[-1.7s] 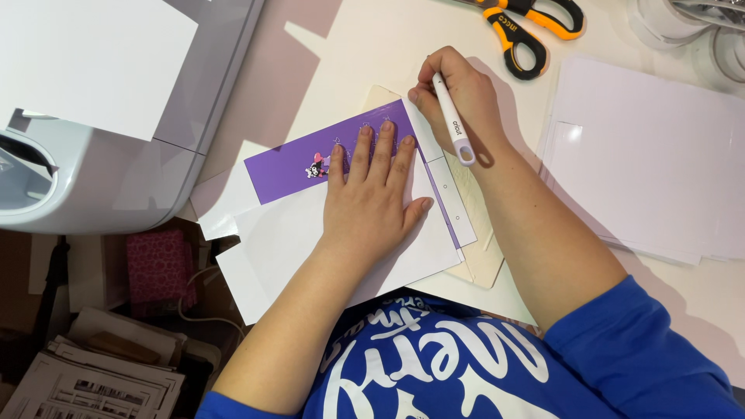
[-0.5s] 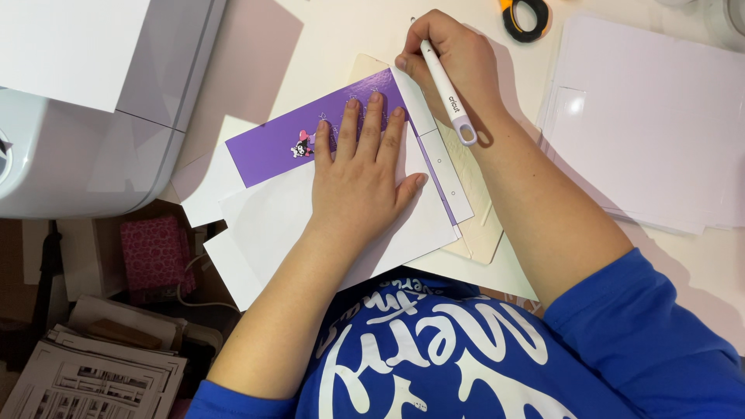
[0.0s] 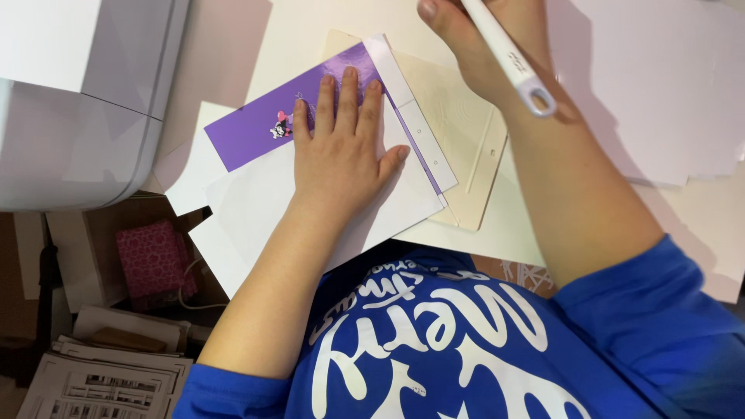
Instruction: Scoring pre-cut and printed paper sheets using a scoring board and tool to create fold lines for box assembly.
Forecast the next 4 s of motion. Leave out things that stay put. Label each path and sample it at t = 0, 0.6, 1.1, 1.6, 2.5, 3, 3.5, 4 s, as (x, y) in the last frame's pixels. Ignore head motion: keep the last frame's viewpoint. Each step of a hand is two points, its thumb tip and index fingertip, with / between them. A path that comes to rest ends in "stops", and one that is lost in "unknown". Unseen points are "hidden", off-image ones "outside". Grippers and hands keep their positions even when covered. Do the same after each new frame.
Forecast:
white Cricut scoring stylus: (431, 52) (447, 38) (434, 37) (451, 67) (535, 129) (423, 53) (495, 164) (476, 221)
left hand: (404, 147)/(373, 83) (403, 147)/(371, 82) (402, 147)/(370, 86) (403, 146)/(371, 84) (401, 146)/(371, 88) (402, 144)/(371, 82) (403, 144)/(372, 85) (405, 137)/(386, 72)

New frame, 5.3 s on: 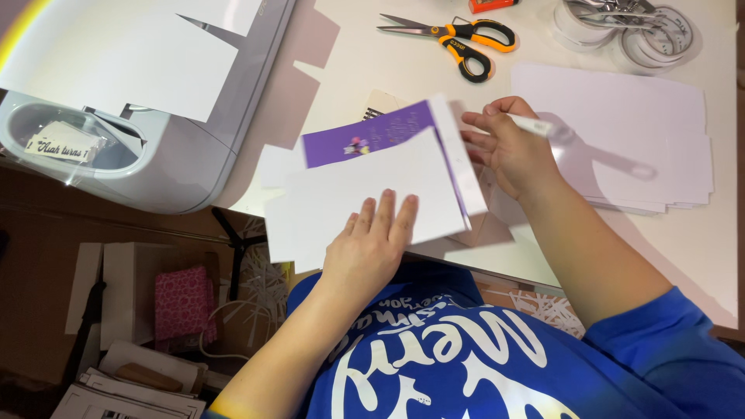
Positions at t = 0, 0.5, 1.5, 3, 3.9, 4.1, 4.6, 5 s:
white Cricut scoring stylus: (530, 126) (524, 153) (445, 137) (444, 147) (447, 120) (429, 121) (433, 125) (442, 123)
purple printed box sheet: (378, 142) (444, 176) (429, 167) (421, 171) (424, 173) (425, 178) stops
plain white die-cut sheet: (367, 204) (395, 197) (373, 172) (366, 177) (358, 177) (353, 172) (348, 158) (348, 158)
left hand: (393, 231)/(412, 198) (387, 235)/(405, 223) (450, 225)/(434, 168) (410, 224)/(413, 229) (413, 183)/(385, 140) (412, 180)/(383, 138) (410, 181)/(381, 141) (407, 177)/(377, 139)
right hand: (492, 108)/(494, 110) (476, 172)/(487, 152) (430, 125)/(451, 115) (437, 122)/(454, 123) (423, 123)/(445, 115) (418, 105)/(442, 97) (424, 103)/(436, 98) (428, 115)/(439, 97)

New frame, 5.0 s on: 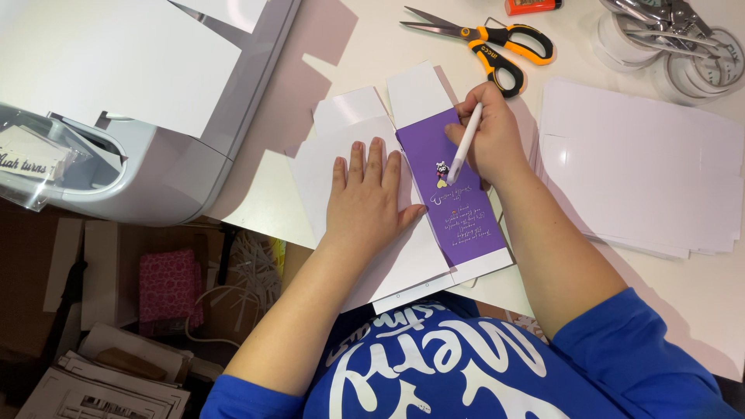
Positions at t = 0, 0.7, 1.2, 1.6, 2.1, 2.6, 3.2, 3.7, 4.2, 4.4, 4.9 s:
white Cricut scoring stylus: (466, 140) (455, 144) (463, 139) (463, 141) (459, 142) (457, 143) (465, 143) (494, 220) (490, 227) stops
purple printed box sheet: (434, 196) (432, 192) (431, 187) stops
left hand: (424, 203)/(393, 155) (422, 198)/(393, 148) (421, 198)/(393, 144) (422, 195)/(393, 140) (420, 194)/(394, 140) (419, 193)/(393, 140) (424, 196)/(393, 139) (433, 243)/(394, 137) (431, 244)/(395, 139) stops
right hand: (451, 129)/(466, 111) (445, 123)/(464, 118) (441, 128)/(468, 116) (445, 126)/(470, 115) (446, 125)/(467, 116) (446, 125)/(466, 116) (447, 123)/(469, 119) (468, 200)/(492, 193) (474, 196)/(485, 196) stops

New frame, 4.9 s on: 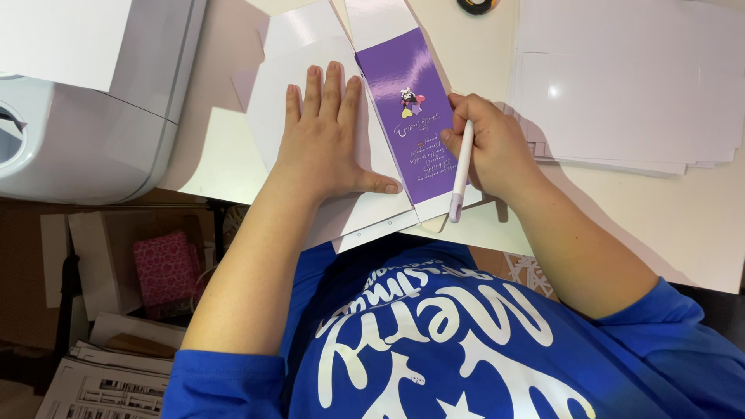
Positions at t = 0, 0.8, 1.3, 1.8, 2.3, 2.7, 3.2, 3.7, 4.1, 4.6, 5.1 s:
white Cricut scoring stylus: (463, 164) (461, 164) (425, 73) (420, 71) (415, 72) (415, 73) (414, 71) (415, 71) (436, 69) (467, 163) (467, 176)
right hand: (446, 134)/(457, 134) (447, 134)/(456, 133) (411, 52)/(435, 52) (412, 44)/(427, 34) (412, 41)/(425, 37) (414, 42)/(426, 36) (412, 42)/(425, 37) (413, 43)/(426, 35) (418, 51)/(442, 48) (441, 150)/(466, 136) (445, 147)/(461, 140)

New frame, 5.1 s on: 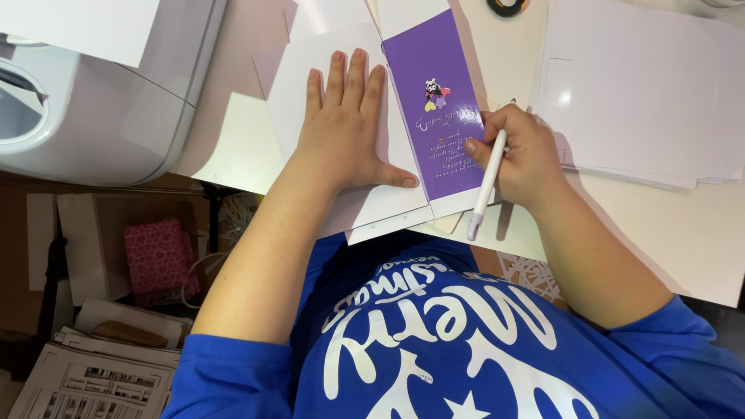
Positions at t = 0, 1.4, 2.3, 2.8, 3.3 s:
white Cricut scoring stylus: (489, 178) (487, 178) (478, 88) (457, 18) (445, 26)
left hand: (416, 185)/(379, 67) (414, 185)/(379, 66) (436, 177)/(379, 65) (439, 170)/(375, 67) (415, 131)/(375, 67)
right hand: (468, 147)/(486, 141) (469, 147)/(483, 145) (470, 57)/(486, 61) (398, 30)/(403, 24) (389, 32)/(398, 37)

